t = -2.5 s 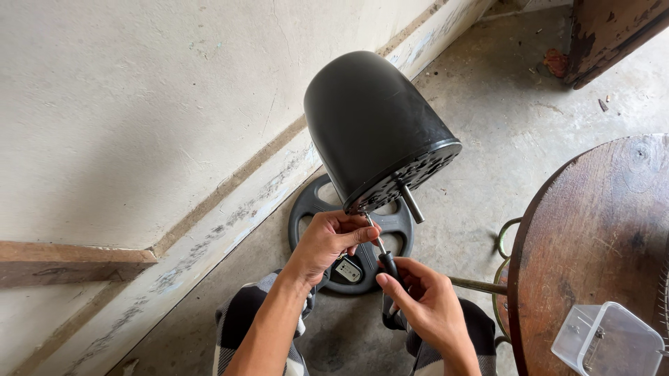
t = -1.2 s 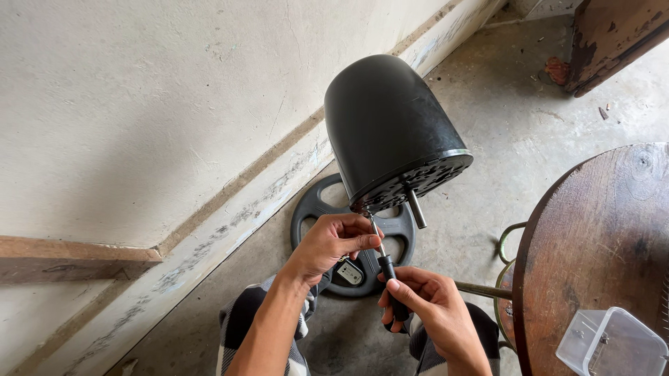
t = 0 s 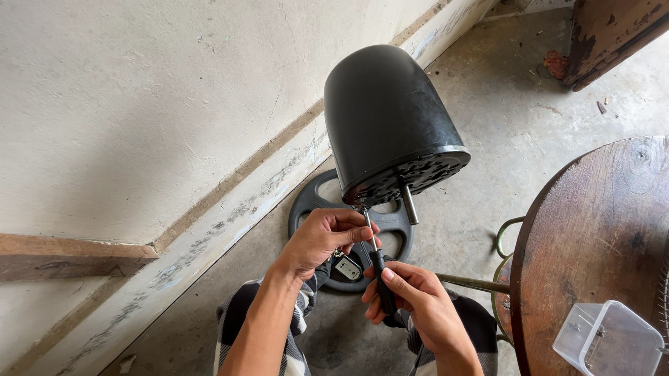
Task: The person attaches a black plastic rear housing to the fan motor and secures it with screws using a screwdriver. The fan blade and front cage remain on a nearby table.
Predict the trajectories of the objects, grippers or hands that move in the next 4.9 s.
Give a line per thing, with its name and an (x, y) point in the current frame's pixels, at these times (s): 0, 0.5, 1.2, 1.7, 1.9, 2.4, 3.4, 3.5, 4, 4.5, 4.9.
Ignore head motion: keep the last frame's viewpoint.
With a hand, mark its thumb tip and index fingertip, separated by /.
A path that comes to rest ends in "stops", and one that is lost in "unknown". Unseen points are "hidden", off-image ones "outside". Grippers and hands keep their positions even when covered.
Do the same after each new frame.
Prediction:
black-handled screwdriver: (379, 264) (381, 262) (375, 263) (400, 259) (406, 256) (413, 257) (423, 252) (423, 252) (421, 251) stops
black fan motor housing: (390, 124) (391, 123) (391, 127) (385, 124) (381, 125) (377, 126) (373, 126) stops
small metal screw: (364, 209) (363, 209) (357, 208) (370, 208) (371, 209) (375, 215) stops
left hand: (371, 231)/(375, 232) (373, 230)/(374, 231) (350, 206)/(357, 216) (365, 213)/(376, 218) (367, 213)/(377, 218) (369, 217)/(378, 221) (372, 218)/(382, 219) stops
right hand: (388, 268)/(367, 274) (380, 276)/(379, 274) (376, 279)/(375, 279) (405, 269)/(398, 271) (415, 264)/(404, 267) (425, 256)/(407, 260) (419, 257)/(424, 245) (418, 257)/(424, 245) (421, 254)/(421, 245) (422, 251)/(417, 247) (423, 248)/(413, 250)

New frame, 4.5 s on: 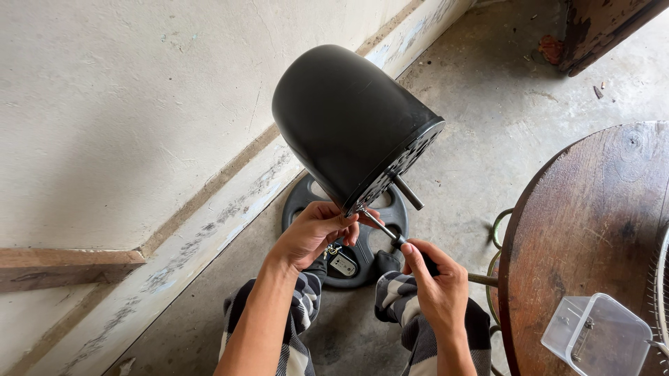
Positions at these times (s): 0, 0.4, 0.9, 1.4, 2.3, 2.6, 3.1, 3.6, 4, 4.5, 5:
left hand: (354, 215)/(369, 217) (355, 215)/(369, 217) (356, 215)/(370, 219) (356, 215)/(368, 218) (354, 212)/(367, 221) (353, 212)/(364, 221) (353, 212)/(356, 212) (346, 206)/(352, 211) stops
right hand: (407, 248)/(404, 244) (409, 245)/(399, 246) (400, 254)/(408, 242) (401, 254)/(407, 242) (400, 251)/(406, 241) (401, 251)/(406, 241) (400, 252)/(405, 241) (398, 252)/(402, 242) stops

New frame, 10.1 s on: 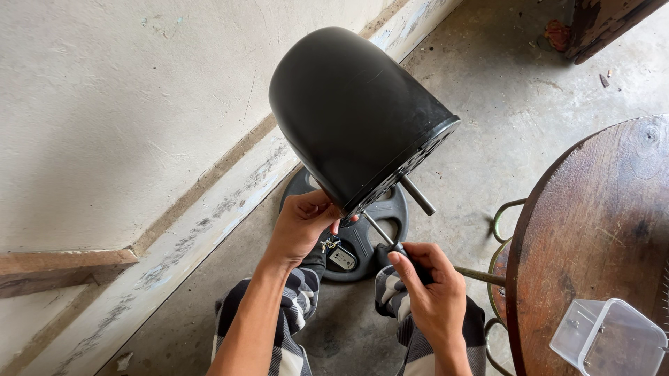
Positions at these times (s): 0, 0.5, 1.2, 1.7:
right hand: (394, 258)/(400, 248) (398, 253)/(396, 253) (406, 247)/(393, 258) (407, 247)/(388, 261)

